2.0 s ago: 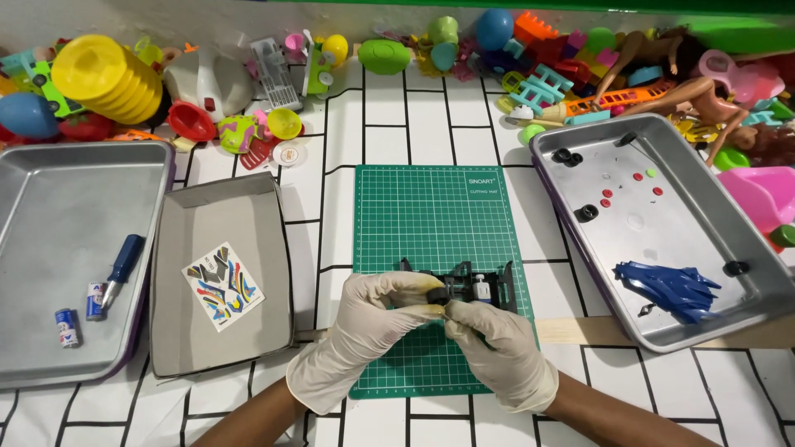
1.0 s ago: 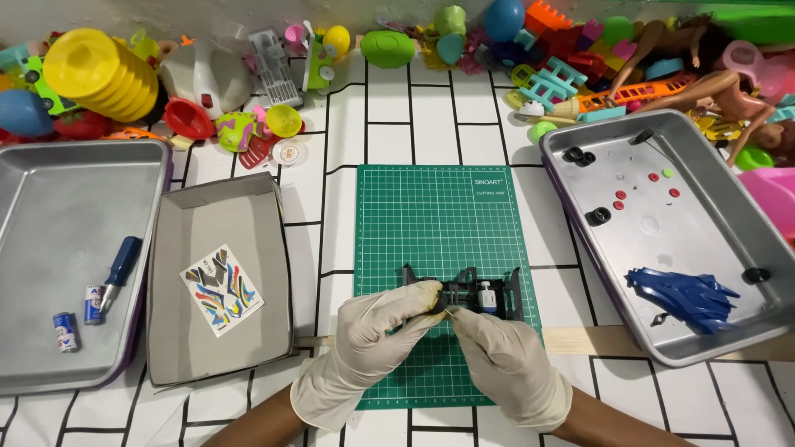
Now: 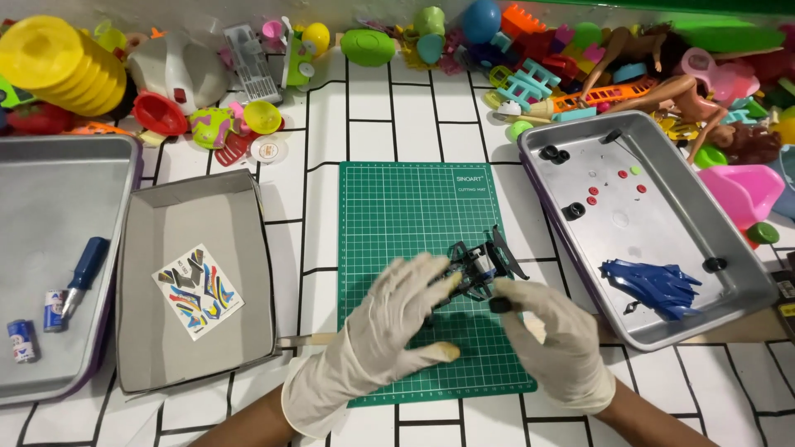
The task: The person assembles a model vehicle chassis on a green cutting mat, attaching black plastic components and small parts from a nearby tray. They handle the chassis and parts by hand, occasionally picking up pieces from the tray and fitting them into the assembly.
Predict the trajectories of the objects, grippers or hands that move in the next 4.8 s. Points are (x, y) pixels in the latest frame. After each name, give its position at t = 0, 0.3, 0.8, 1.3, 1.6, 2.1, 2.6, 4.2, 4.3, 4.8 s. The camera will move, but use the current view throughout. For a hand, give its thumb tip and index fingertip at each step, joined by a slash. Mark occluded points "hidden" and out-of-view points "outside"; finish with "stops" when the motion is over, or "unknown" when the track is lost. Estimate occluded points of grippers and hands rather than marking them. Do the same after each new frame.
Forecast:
black model car chassis: (467, 271) (438, 279) (442, 280) (441, 279) (440, 277) (438, 277) (440, 279) (423, 283) (423, 283) (412, 292)
metal axle with black wheel: (499, 303) (500, 314) (494, 321) (486, 314) (477, 292) (477, 301) (475, 310) stops
left hand: (454, 360)/(453, 275) (400, 302)/(403, 248) (412, 307)/(415, 252) (413, 306)/(416, 255) (413, 306)/(415, 255) (412, 306)/(413, 255) (415, 316)/(409, 246) (398, 288)/(391, 286) (399, 289)/(392, 283) (387, 285)/(386, 279)
right hand: (505, 309)/(504, 287) (523, 331)/(503, 322) (519, 334)/(493, 331) (503, 330)/(484, 319) (495, 309)/(475, 288) (496, 305)/(478, 288) (584, 239)/(572, 215) (325, 153)/(320, 138) (308, 151)/(300, 150) (287, 150)/(296, 142)

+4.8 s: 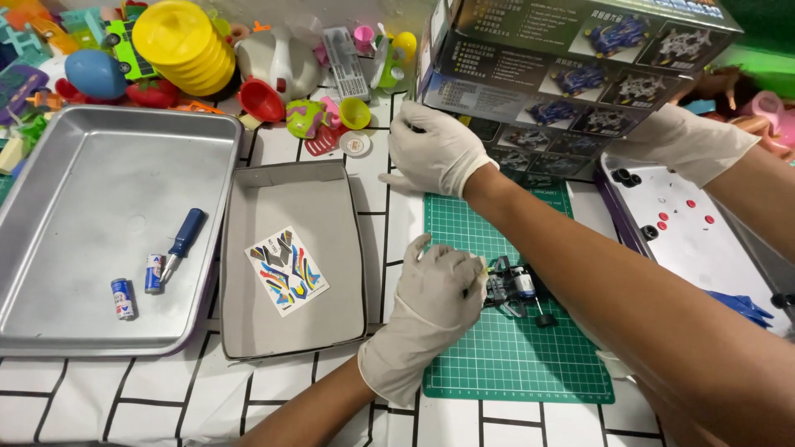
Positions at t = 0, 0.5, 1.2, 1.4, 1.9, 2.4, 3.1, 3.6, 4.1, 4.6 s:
black model car chassis: (499, 287) (522, 288) (527, 284) (526, 286) (519, 289) (520, 291) (528, 284) (521, 297) (521, 298) (524, 304)
metal axle with black wheel: (544, 319) (547, 309) (532, 319) (525, 314) (521, 316) (527, 317) (526, 327) (524, 342) stops
small green gear: hidden (537, 259) (522, 258) (522, 259) hidden hidden hidden hidden hidden hidden
left hand: (481, 277)/(480, 271) (536, 263)/(541, 269) (538, 259)/(540, 261) (540, 259)/(542, 264) (538, 259)/(540, 260) (533, 260)/(537, 261) (561, 333)/(535, 269) (556, 345)/(538, 279) (565, 348)/(541, 277) (552, 337)/(542, 283)
right hand: (409, 136)/(417, 130) (560, 309)/(565, 283) (557, 318)/(558, 309) (555, 314)/(554, 305) (553, 316)/(551, 305) (557, 314)/(554, 303) (546, 327)/(569, 250) (543, 346)/(537, 268) (538, 354)/(545, 271) (537, 347)/(542, 277)

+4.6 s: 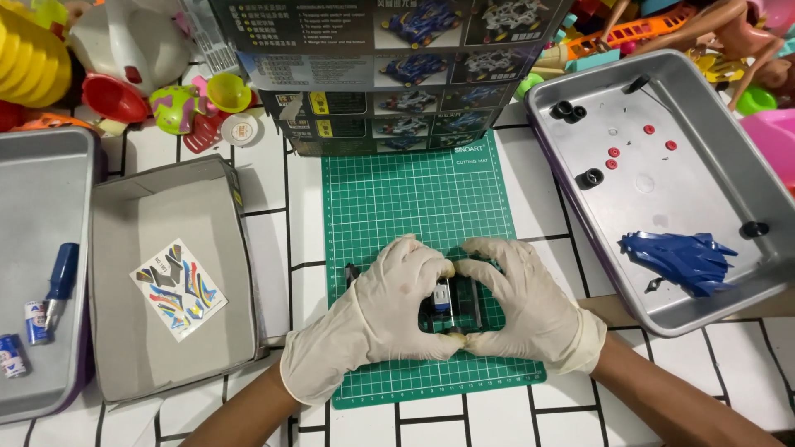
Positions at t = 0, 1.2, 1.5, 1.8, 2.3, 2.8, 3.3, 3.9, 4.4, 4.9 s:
black model car chassis: (432, 302) (456, 298) (458, 305) (461, 304) (460, 306) (458, 305) (458, 304) (455, 280) (458, 264) (463, 276)
metal axle with black wheel: (456, 332) (468, 327) (473, 330) (473, 330) (472, 329) (470, 329) (471, 328) (481, 313) (489, 300) (495, 307)
small green gear: hidden hidden (475, 285) (480, 285) (479, 285) (478, 284) (479, 282) (485, 265) (505, 258) hidden
black wheel: (590, 179) (613, 164) (492, 272) (489, 262) (483, 261) (482, 264) (481, 264) (482, 255) (512, 240) hidden
left hand: (457, 340)/(448, 278) (467, 323)/(460, 258) (469, 325)/(470, 263) (471, 322)/(475, 268) (466, 324)/(470, 271) (463, 328)/(468, 273) (461, 329)/(467, 272) (473, 323)/(443, 242) (440, 281)/(451, 260) (447, 295)/(457, 257)
right hand: (455, 342)/(453, 267) (605, 184)/(602, 171) (500, 279)/(495, 271) (496, 270)/(485, 257) (495, 268)/(485, 257) (491, 272)/(480, 254) (489, 270)/(476, 260) (473, 325)/(482, 233) (470, 302)/(513, 219) (472, 296)/(498, 233)

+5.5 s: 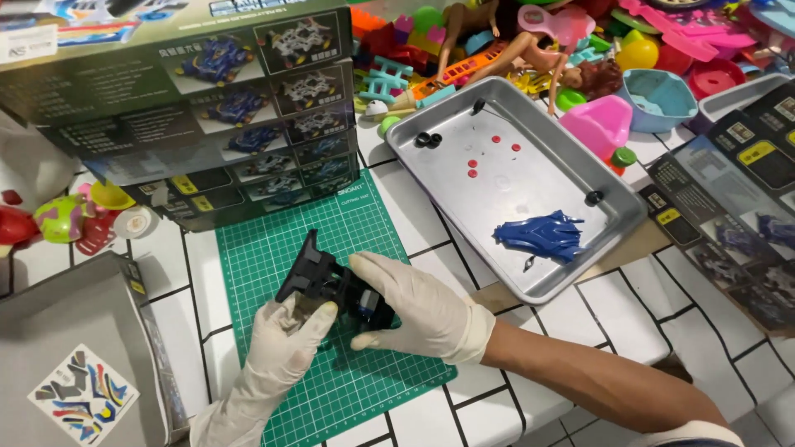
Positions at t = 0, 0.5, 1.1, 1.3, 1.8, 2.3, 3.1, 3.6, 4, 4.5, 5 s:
black model car chassis: (340, 288) (324, 278) (304, 273) (308, 275) (323, 286) (345, 285) stops
metal axle with black wheel: (369, 325) (344, 320) (323, 315) (340, 305) (356, 311) (382, 305) stops
small green gear: hidden (362, 282) (342, 280) (342, 266) (353, 271) (376, 267) stops
black wheel: hidden (365, 272) (348, 270) (343, 256) (353, 261) (376, 256) stops
blue car body shell: (540, 236) (540, 236) (522, 231) (510, 213) (499, 213) (498, 176) stops
black wheel: (429, 140) (429, 140) (429, 140) (429, 140) (429, 140) (429, 140) (419, 137) (453, 144) (467, 162) (487, 189) (511, 222)
black wheel: (594, 197) (594, 197) (594, 197) (594, 197) (594, 197) (594, 197) (594, 197) (594, 197) (588, 194) (588, 192) (562, 207)
left hand: (333, 306)/(330, 302) (320, 300)/(292, 314) (300, 288)/(294, 277) (303, 291)/(268, 259) (315, 303)/(292, 254) (330, 298)/(278, 257) (327, 300)/(279, 254) (326, 299)/(282, 254) stops
right hand: (356, 351)/(354, 256) (406, 272)/(406, 222) (498, 243)/(513, 225) (483, 219)/(495, 198) (498, 229)/(506, 203) (499, 118)/(502, 122) (419, 147)/(413, 135) (463, 149)/(454, 142) (605, 196)/(594, 204) (593, 200)/(582, 206) (515, 228)/(504, 219)

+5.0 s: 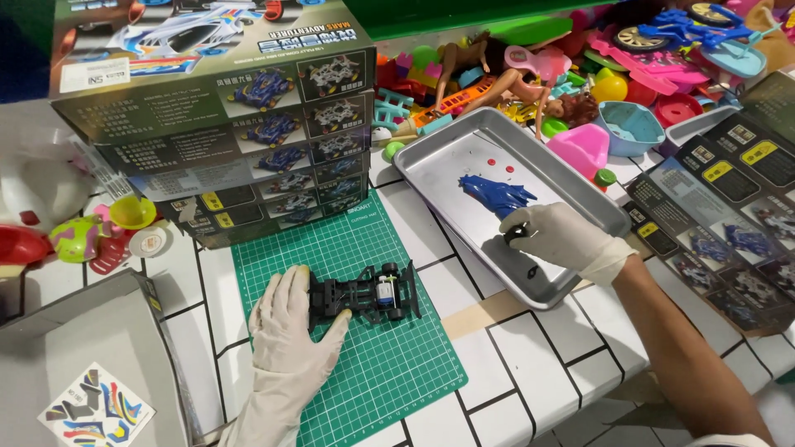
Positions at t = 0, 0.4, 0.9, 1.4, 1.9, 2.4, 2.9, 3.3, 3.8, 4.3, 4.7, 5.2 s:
black wheel: (517, 232) (527, 257) (527, 257) (527, 257) (527, 257) (527, 257) (527, 257) (527, 257) (490, 238) (490, 229) stops
black wheel: (556, 221) (537, 233) (504, 229) (498, 240) (494, 242) (497, 243) (499, 243) (503, 234) hidden hidden hidden hidden
right hand: (515, 241)/(504, 233) (528, 243)/(517, 227) (502, 236)/(492, 218) (499, 250)/(488, 236) (552, 259)/(494, 233) (540, 259)/(492, 239) (503, 244)/(493, 234) (544, 252)/(548, 240) (519, 228)/(507, 225) (511, 235)/(495, 225) (518, 229)/(499, 214) (519, 231)/(498, 218)

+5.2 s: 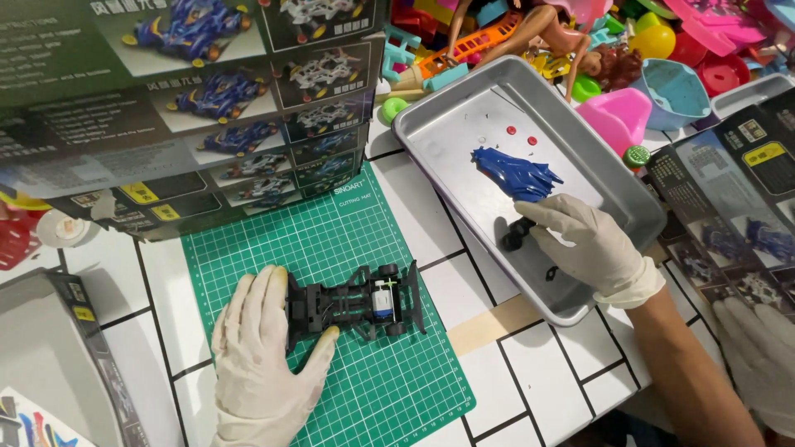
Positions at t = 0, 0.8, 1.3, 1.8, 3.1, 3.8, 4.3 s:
black model car chassis: (353, 305) (351, 303) (351, 304) (354, 306) (360, 313) (367, 310) (365, 317)
metal axle with black wheel: (394, 329) (393, 327) (395, 327) (397, 328) (409, 331) (414, 327) (413, 334)
blue car body shell: (517, 175) (517, 175) (517, 175) (517, 175) (514, 177) (540, 189) (562, 196)
left hand: (333, 329)/(278, 271) (334, 328)/(275, 271) (333, 329)/(275, 273) (335, 328)/(277, 273) (342, 339)/(282, 272) (346, 337)/(290, 272) (352, 346)/(286, 276)
right hand: (541, 227)/(519, 213) (565, 244)/(518, 227) (559, 236)/(516, 224) (533, 240)/(516, 229) (530, 207)/(524, 153) (530, 225)/(517, 218) (535, 109)/(536, 123)

